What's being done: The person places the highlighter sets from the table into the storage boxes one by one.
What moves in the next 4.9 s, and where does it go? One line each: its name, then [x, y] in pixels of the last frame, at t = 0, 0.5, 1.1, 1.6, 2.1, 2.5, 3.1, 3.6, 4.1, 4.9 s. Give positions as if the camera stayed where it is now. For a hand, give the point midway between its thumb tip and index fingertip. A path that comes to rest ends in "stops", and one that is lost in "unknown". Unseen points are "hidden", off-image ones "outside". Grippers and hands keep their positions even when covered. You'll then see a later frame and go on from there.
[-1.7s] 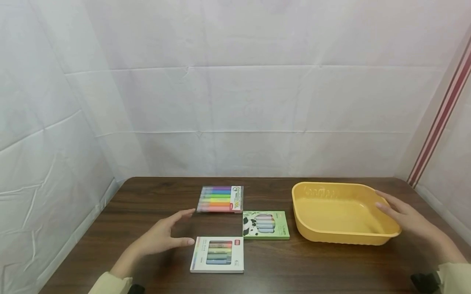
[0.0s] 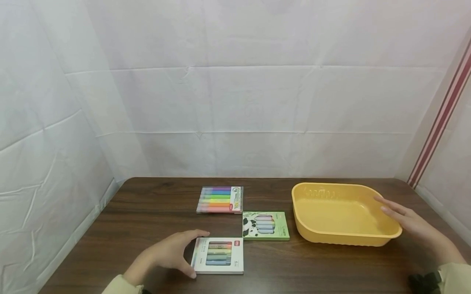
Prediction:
white highlighter box: [217, 255] [217, 255] [217, 255] [217, 255] [217, 254] [218, 253] [219, 253] [220, 253] [222, 247] [228, 239]
left hand: [202, 248] [202, 249] [201, 251] [200, 250] [200, 248] [200, 243] [202, 243] [201, 242] [203, 238] [209, 231]

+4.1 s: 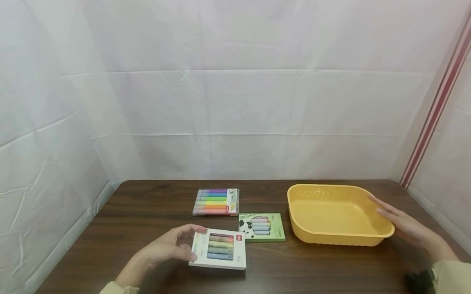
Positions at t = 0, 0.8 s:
white highlighter box: [219, 248] [225, 240]

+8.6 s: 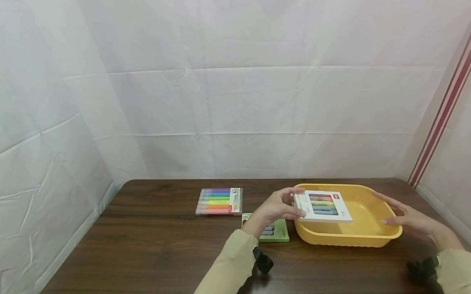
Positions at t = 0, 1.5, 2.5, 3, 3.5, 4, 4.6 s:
white highlighter box: [322, 205] [325, 215] [326, 217] [328, 217] [326, 223] stops
left hand: [297, 199] [308, 206] [308, 207] [306, 209] [308, 209] [305, 207] [302, 206]

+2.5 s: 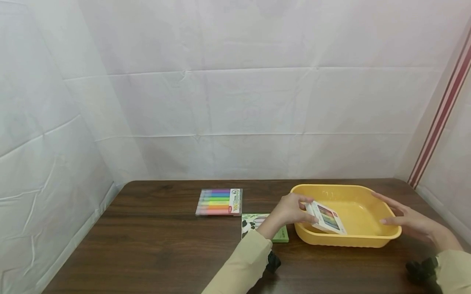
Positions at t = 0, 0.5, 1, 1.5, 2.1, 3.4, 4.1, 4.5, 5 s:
left hand: [308, 207] [305, 210] [307, 210] [304, 207] [301, 206] [291, 205] [284, 206] [280, 205] [274, 205]

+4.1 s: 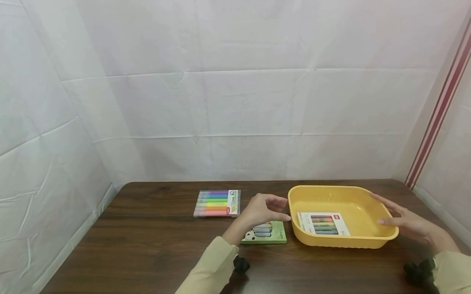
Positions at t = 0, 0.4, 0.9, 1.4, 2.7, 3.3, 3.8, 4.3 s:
left hand: [281, 207] [278, 206] [271, 206] [266, 207] [262, 212] [263, 214] [261, 217] [259, 223]

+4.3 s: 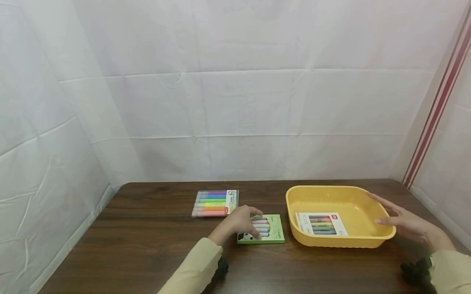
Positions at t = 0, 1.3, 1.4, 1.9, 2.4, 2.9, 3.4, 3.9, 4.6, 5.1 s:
left hand: [257, 223] [251, 226] [251, 226] [253, 226] [254, 225] [255, 222] [254, 224] [253, 222] [251, 214] [249, 213]

